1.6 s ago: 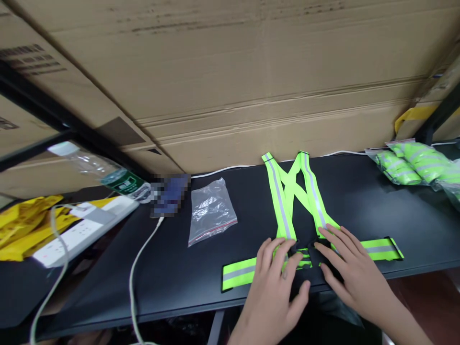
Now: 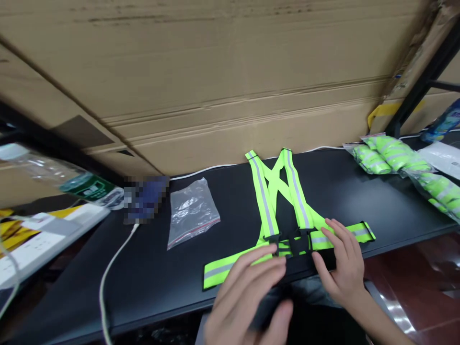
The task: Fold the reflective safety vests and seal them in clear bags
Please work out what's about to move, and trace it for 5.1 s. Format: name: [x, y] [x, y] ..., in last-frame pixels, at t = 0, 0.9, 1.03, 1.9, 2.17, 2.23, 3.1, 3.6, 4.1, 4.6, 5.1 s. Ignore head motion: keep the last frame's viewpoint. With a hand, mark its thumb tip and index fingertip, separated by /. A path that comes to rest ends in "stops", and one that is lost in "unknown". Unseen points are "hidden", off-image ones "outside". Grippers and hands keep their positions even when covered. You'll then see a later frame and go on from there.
neon green reflective strap vest: [285, 213] [280, 208] [280, 208] [277, 210] [278, 207] [279, 207] [283, 210] [296, 211] [290, 211] [289, 214] [288, 217]
right hand: [319, 250]/[320, 229] [304, 248]/[299, 243] [302, 248]/[296, 243] [292, 251]/[284, 247] [287, 251]/[279, 245] [284, 251]/[278, 243] [354, 229]/[367, 234] [363, 211]/[377, 212] [328, 232]/[323, 220] [309, 254]/[299, 245] [293, 278]/[284, 254]

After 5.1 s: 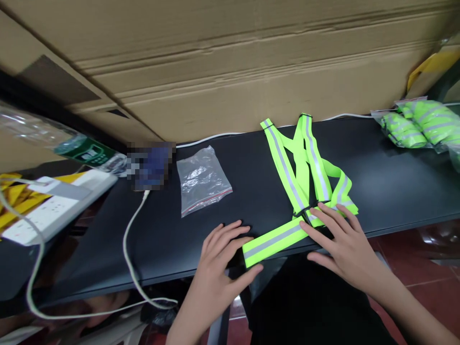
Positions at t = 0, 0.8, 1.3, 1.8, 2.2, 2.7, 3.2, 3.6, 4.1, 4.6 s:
neon green reflective strap vest: [305, 190] [303, 191] [304, 187] [315, 170] [317, 170] [315, 168] [316, 170] [316, 171] [314, 169] [309, 171]
left hand: [258, 261]/[256, 243] [241, 259]/[254, 235] [258, 251]/[255, 226] [345, 204]/[341, 179] [354, 219]/[346, 201] [351, 219]/[345, 212] [332, 202]/[335, 199] [340, 200]/[347, 201] [329, 212]/[344, 208] [324, 226]/[334, 217]
right hand: [308, 248]/[299, 225] [298, 269]/[300, 226] [296, 265]/[298, 224] [296, 270]/[302, 226] [306, 262]/[306, 228] [310, 256]/[308, 229] [307, 256]/[306, 229] [306, 256]/[307, 230] [328, 243]/[325, 229] [329, 225]/[325, 209]

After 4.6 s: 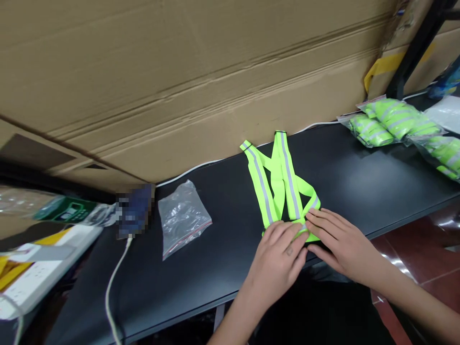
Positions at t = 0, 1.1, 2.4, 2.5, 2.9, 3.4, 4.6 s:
neon green reflective strap vest: [283, 190] [281, 213] [274, 203] [273, 203] [269, 205] [266, 211] [270, 221]
left hand: [304, 246]/[313, 234] [282, 269]/[285, 253] [289, 244]/[289, 227] [290, 245]/[289, 227] [288, 244]/[286, 225] [289, 262]/[283, 241] [257, 236]/[257, 228]
right hand: [311, 243]/[305, 226] [320, 251]/[311, 244] [311, 234]/[301, 208] [312, 237]/[298, 208] [311, 227]/[297, 215] [311, 237]/[294, 219] [292, 228]/[302, 219]

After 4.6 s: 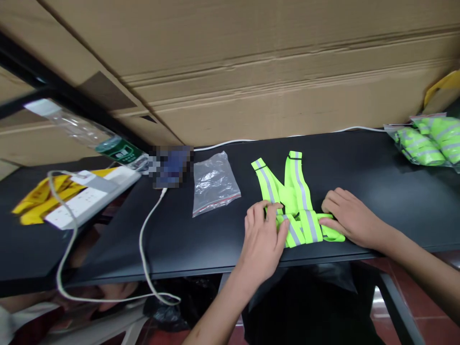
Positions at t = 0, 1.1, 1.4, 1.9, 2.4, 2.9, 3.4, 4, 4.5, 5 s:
neon green reflective strap vest: [296, 209] [293, 221] [299, 230] [299, 229] [298, 227] [296, 226] [288, 221] [288, 226] [293, 228] [287, 218]
left hand: [283, 219]/[283, 211] [289, 271]/[299, 253] [286, 269]/[302, 258] [287, 269]/[303, 259] [287, 271]/[303, 256] [288, 257]/[293, 241] [281, 223]/[272, 212] [295, 255]/[277, 225] [285, 244]/[281, 238] [278, 207]/[275, 199]
right hand: [318, 220]/[327, 216] [348, 267]/[327, 261] [341, 275]/[333, 272] [324, 259]/[324, 240] [334, 271]/[323, 254] [329, 250]/[316, 240] [306, 215]/[299, 207] [308, 256]/[300, 217] [310, 235]/[310, 220] [299, 217]/[292, 196]

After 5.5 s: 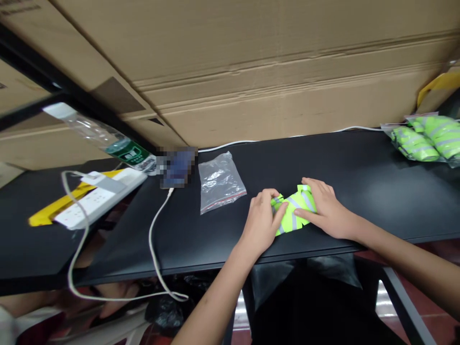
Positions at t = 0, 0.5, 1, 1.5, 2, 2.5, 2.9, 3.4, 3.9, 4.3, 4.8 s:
neon green reflective strap vest: [294, 210] [299, 211] [289, 216] [287, 218] [292, 228] [313, 234] [314, 242] [320, 234] [311, 226] [313, 225] [309, 226]
clear zip bag with red seal: [221, 182] [221, 182] [221, 182] [221, 182] [221, 182] [223, 193] [255, 202] [263, 219] [268, 227] stops
left hand: [284, 203]/[281, 198] [299, 226]/[298, 207] [293, 226]/[277, 205] [292, 227]/[282, 208] [273, 227]/[262, 208] [242, 214]/[236, 203] [274, 245]/[267, 202] [296, 258]/[286, 194] [309, 253]/[292, 196] [324, 254]/[296, 197] [338, 256]/[302, 198]
right hand: [296, 210]/[300, 183] [298, 215]/[294, 192] [296, 225]/[283, 204] [287, 216]/[282, 193] [293, 253]/[281, 214] [308, 255]/[301, 222] [314, 258]/[302, 230] [328, 235]/[313, 214] [317, 229]/[306, 208] [319, 222]/[302, 209] [307, 235]/[298, 205]

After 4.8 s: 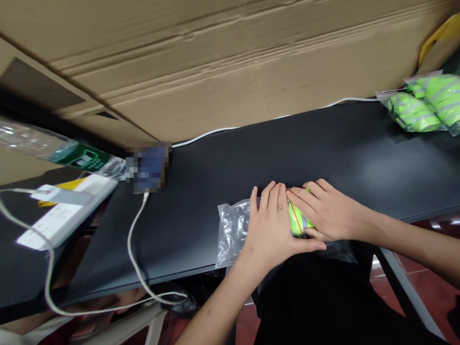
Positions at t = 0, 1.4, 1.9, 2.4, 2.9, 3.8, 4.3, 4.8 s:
neon green reflective strap vest: [300, 218] [305, 211] [306, 213] [297, 205] [282, 203] [275, 176] [274, 174] [275, 182]
clear zip bag with red seal: [253, 230] [250, 225] [251, 226] [244, 212] [263, 197] [273, 169] [269, 162] [270, 170]
left hand: [331, 249]/[291, 188] [315, 221]/[289, 185] [309, 219]/[290, 188] [311, 211]/[284, 176] [280, 211]/[282, 185] [298, 164]/[285, 148] [281, 150]/[274, 140] [268, 146]/[268, 148]
right hand: [299, 227]/[287, 196] [296, 202]/[294, 194] [305, 203]/[292, 196] [296, 213]/[292, 197] [293, 208]/[287, 196] [282, 158]/[277, 160] [285, 140]/[295, 140] [294, 140]/[295, 136]

